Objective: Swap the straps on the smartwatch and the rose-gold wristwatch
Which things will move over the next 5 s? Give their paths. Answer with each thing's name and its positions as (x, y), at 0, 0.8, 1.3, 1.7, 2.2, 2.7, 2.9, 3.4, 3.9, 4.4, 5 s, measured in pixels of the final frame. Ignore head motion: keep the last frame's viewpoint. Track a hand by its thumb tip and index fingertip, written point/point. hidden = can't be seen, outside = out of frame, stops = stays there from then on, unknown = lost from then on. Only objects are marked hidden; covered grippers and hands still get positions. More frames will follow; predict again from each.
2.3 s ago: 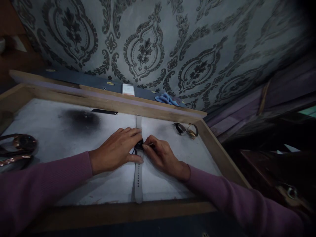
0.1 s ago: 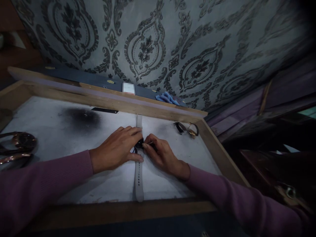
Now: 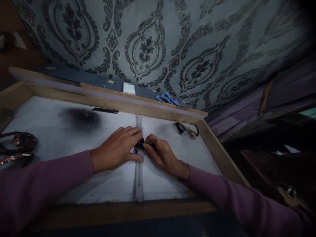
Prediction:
black smartwatch with grey buckle strap: (140, 144) (139, 143) (140, 143) (139, 144) (139, 143) (138, 144) (139, 144) (139, 142) (142, 139) (146, 132) (149, 136)
grey perforated watch strap: (139, 179) (139, 179) (139, 179) (139, 179) (139, 179) (139, 179) (139, 179) (139, 179) (136, 171) (136, 154) (135, 159)
left hand: (143, 159)/(143, 144) (142, 159)/(141, 145) (143, 159)/(142, 144) (143, 159)/(142, 144) (142, 159)/(142, 144) (142, 159)/(141, 144) (142, 159)/(143, 143) (142, 158)/(142, 142) (141, 157)/(146, 129) (152, 143)/(138, 147) (152, 149)/(139, 151)
right hand: (145, 144)/(147, 150) (143, 145)/(146, 151) (144, 145)/(146, 150) (144, 144)/(145, 149) (143, 145)/(144, 149) (140, 145)/(144, 151) (140, 146)/(143, 151) (153, 132)/(151, 139) (136, 137)/(140, 135) (144, 129)/(148, 132) (149, 123)/(152, 137)

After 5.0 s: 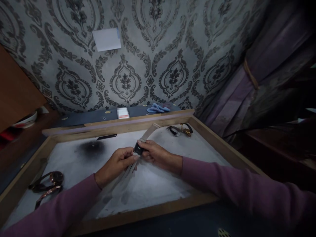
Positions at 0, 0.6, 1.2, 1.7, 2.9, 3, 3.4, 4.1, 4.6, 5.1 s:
black smartwatch with grey buckle strap: (139, 149) (140, 145) (135, 159) (138, 170) (134, 166) stops
grey perforated watch strap: (131, 170) hidden hidden hidden (118, 146) stops
left hand: (142, 158)/(135, 162) (130, 149)/(123, 157) (132, 151)/(139, 146) (134, 153)/(132, 158) (136, 171)/(136, 159) (137, 172)/(136, 159) (138, 173)/(137, 157) (136, 176)/(135, 160) stops
right hand: (135, 139)/(143, 149) (136, 137)/(143, 145) (131, 156)/(142, 160) (132, 169)/(144, 168) (136, 170)/(136, 161) (136, 170)/(136, 161) (139, 157)/(137, 155) (135, 154)/(137, 159) (136, 156)/(136, 161) (138, 147)/(136, 153)

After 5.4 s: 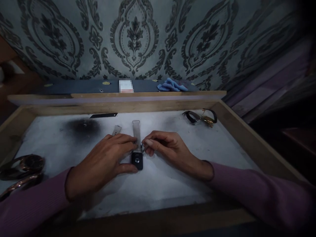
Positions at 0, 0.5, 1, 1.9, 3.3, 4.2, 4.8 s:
left hand: (138, 168)/(141, 150) (138, 170)/(140, 153) (139, 171)/(142, 152) (141, 170)/(140, 154) (141, 172)/(141, 154) (139, 171)/(141, 155) (139, 170)/(139, 157)
right hand: (146, 141)/(144, 148) (146, 141)/(148, 147) (144, 143)/(146, 149) (140, 151)/(147, 153) (142, 145)/(145, 149) stops

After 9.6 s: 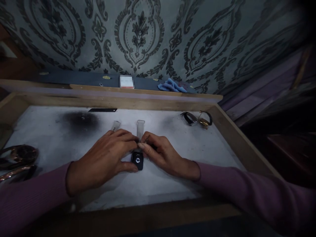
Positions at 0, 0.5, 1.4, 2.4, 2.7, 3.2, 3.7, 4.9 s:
black smartwatch with grey buckle strap: (138, 160) (137, 160) (138, 162) (140, 148) (140, 148) (141, 145) stops
small thin metal tool: (146, 142) (145, 136) hidden (152, 157) (153, 160) (155, 158) (155, 158) (154, 143)
left hand: (137, 169)/(138, 154) (136, 164)/(141, 153) (129, 153)/(135, 147) (117, 166)/(143, 159) (117, 164)/(145, 161) (126, 173)/(146, 164) (125, 174)/(145, 163) (125, 172)/(145, 160)
right hand: (139, 144)/(142, 149) (142, 136)/(143, 142) (147, 160)/(152, 168) (141, 163)/(148, 166) (142, 166)/(148, 169) (143, 165)/(149, 169) (149, 159)/(152, 166) (148, 143)/(152, 147)

